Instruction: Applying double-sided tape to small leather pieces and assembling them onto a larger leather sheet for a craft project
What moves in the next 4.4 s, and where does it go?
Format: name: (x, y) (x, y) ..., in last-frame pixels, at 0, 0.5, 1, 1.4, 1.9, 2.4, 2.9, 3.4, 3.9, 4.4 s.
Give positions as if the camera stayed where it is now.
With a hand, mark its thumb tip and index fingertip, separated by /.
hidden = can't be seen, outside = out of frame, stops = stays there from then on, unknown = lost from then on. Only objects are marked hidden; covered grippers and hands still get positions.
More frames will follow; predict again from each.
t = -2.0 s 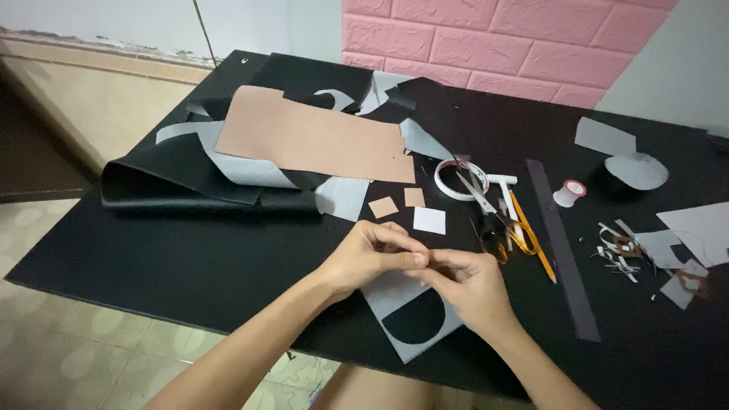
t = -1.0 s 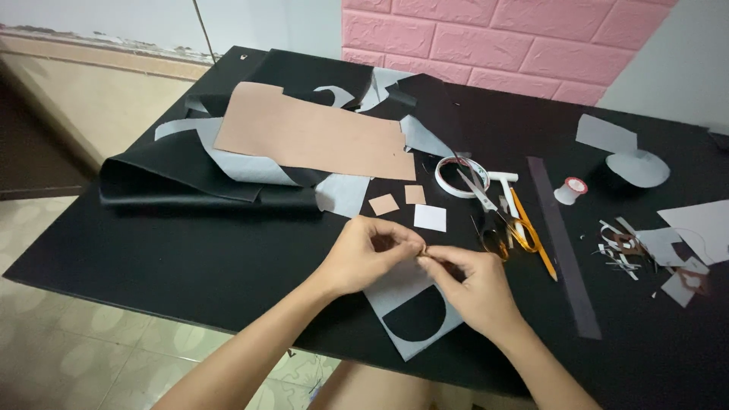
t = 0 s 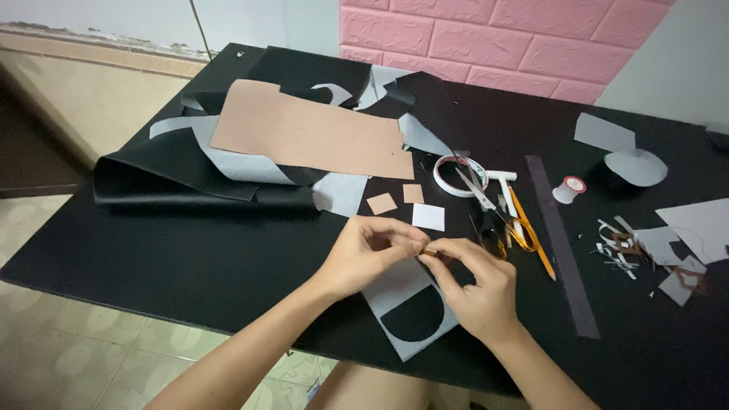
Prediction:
left hand: (420, 245)/(429, 240) (419, 242)/(422, 239) (426, 247)/(431, 237) (425, 247)/(428, 238) (427, 243)/(429, 238) (419, 253)/(431, 236) (427, 257)/(431, 244) (424, 253)/(425, 242) (422, 256)/(425, 242) (412, 239)/(423, 226)

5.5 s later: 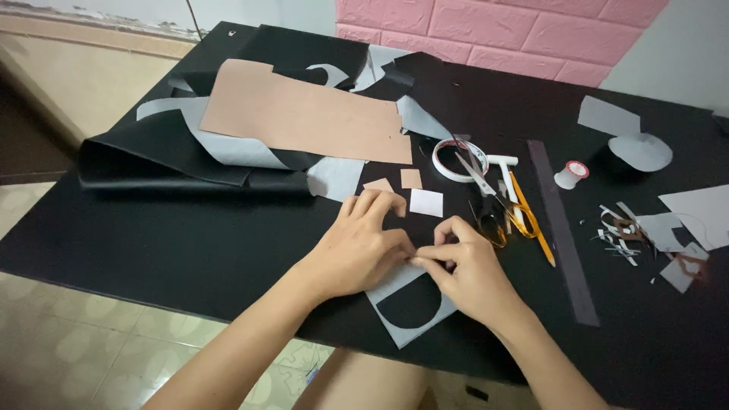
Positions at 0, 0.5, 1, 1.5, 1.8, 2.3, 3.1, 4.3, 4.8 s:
small brown cross-shaped leather piece: (412, 256) (417, 256) (413, 258) (412, 255) (409, 256) (433, 231) (409, 252) stops
left hand: (403, 255)/(397, 254) (409, 252)/(404, 255) (406, 254)/(406, 254) (402, 256)/(403, 257) (383, 234)/(385, 230) (384, 234)/(388, 231) (384, 238)/(389, 235) (398, 264)/(399, 260) (404, 257)/(401, 256)
right hand: (423, 261)/(416, 256) (430, 261)/(425, 256) (424, 263)/(418, 261) (422, 262)/(414, 261) (421, 261)/(411, 260) (438, 241)/(433, 236) (420, 258)/(414, 259) (423, 258)/(415, 257) (429, 248)/(424, 230)

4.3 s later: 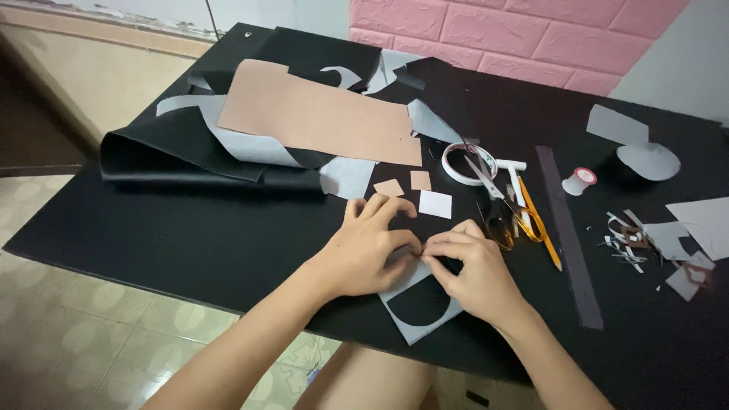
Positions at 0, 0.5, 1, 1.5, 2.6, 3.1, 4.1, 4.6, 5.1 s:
small brown cross-shaped leather piece: (421, 252) (422, 253) (419, 255) (417, 257) (419, 253) (422, 248) (422, 239) (403, 219) (401, 221)
left hand: (406, 262)/(407, 258) (412, 254)/(409, 254) (413, 249)/(409, 253) (411, 248)/(406, 254) (410, 256)/(406, 256) (409, 256)/(406, 253) (407, 237)/(410, 237) (395, 220)/(395, 220) (392, 216)/(395, 213)
right hand: (431, 256)/(422, 255) (437, 246)/(432, 229) (453, 239)/(446, 226) (430, 269)/(429, 229) (433, 256)/(436, 240) (433, 257)/(433, 238) (423, 262)/(429, 239) (443, 239)/(458, 218) (463, 230)/(470, 223)

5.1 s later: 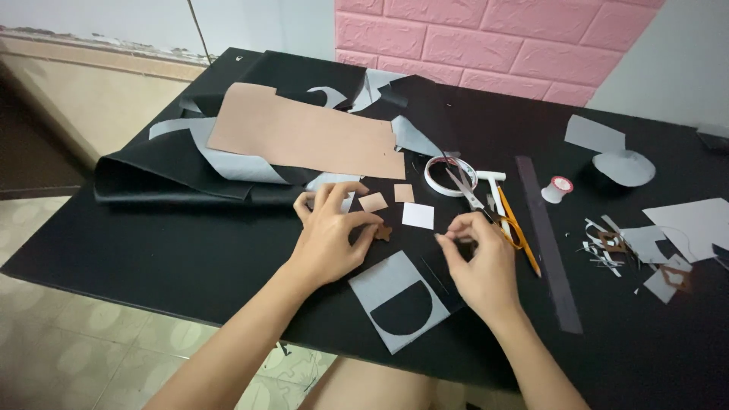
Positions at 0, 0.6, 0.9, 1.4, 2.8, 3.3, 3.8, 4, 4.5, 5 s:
black and grey leather panel: (427, 282) (427, 281) (408, 275) (400, 276) (389, 225) (393, 238) (394, 242) (396, 244) (421, 220) (418, 215)
left hand: (374, 229)/(377, 226) (391, 281)/(378, 266) (372, 271)/(364, 252) (366, 260)/(378, 234) (381, 256)/(393, 233) (384, 265)/(393, 245) (381, 273)/(399, 251) (382, 277)/(403, 250) (373, 242)/(375, 210) (376, 240)/(381, 227)
right hand: (442, 240)/(449, 233) (460, 243)/(459, 234) (460, 239)/(461, 237) (431, 243)/(434, 220) (424, 255)/(414, 234) (418, 273)/(406, 248) (400, 274)/(399, 260) (397, 277)/(396, 267) (419, 250)/(419, 224) (433, 253)/(422, 214)

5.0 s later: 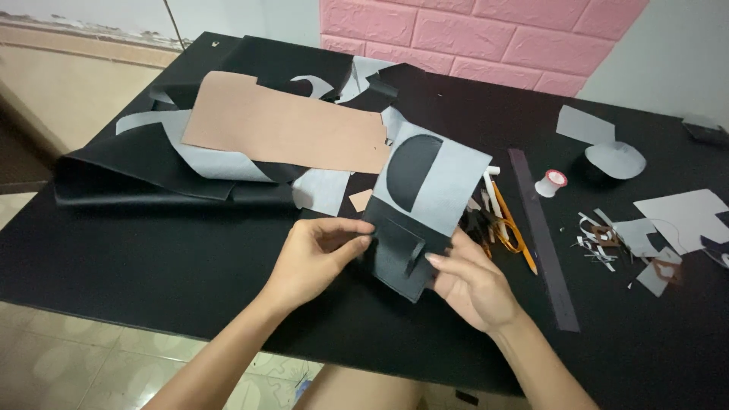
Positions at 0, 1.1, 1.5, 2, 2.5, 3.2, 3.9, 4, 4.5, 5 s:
black and grey leather panel: (415, 216) (419, 219) (419, 219) (429, 231) (428, 231) (421, 239) (433, 295) (435, 312) (417, 306) (411, 288)
left hand: (369, 243)/(374, 228) (376, 255)/(373, 237) (378, 251)/(381, 236) (385, 268)/(388, 246) (387, 282)/(385, 254) (389, 265)/(389, 216) (370, 234)/(357, 257) (349, 210)/(343, 238) (376, 278)/(376, 246) (359, 221)/(357, 192)
right hand: (429, 255)/(417, 213) (425, 254)/(424, 214) (421, 253)/(420, 209) (425, 248)/(435, 205) (424, 245)/(435, 205) (414, 258)/(420, 215) (427, 237)/(428, 222) (408, 245)/(402, 233) (412, 261)/(405, 232) (413, 233)/(421, 210)

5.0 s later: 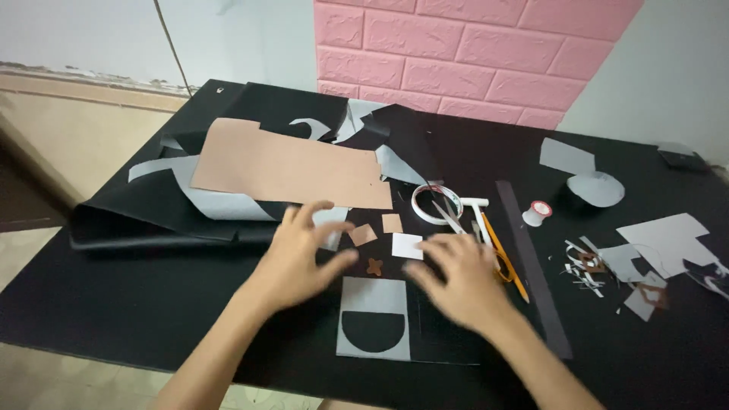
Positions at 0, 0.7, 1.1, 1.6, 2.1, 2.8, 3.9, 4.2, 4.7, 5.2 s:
small tan leather square: (362, 235) (369, 231) (375, 214) (374, 213) (372, 203) (365, 192) (375, 198) (382, 200) (403, 233) (410, 230)
orange-handled scissors: (458, 229) (464, 234) (469, 236) (454, 221) (396, 218) (395, 220) (395, 217) (417, 199) (429, 200) (430, 202)
left hand: (356, 259)/(353, 231) (372, 231)/(376, 219) (379, 214)/(387, 206) (376, 214)/(384, 203) (367, 192)/(373, 196) (356, 181)/(357, 186) (378, 193)/(376, 199) (384, 198)/(385, 188) (414, 234)/(420, 223) (405, 227)/(409, 219)
right hand: (408, 267)/(415, 244) (484, 268)/(486, 230) (483, 280)/(490, 242) (447, 263)/(472, 234) (397, 254)/(398, 222) (406, 257)/(402, 221) (397, 251)/(398, 219) (416, 234)/(423, 216) stops

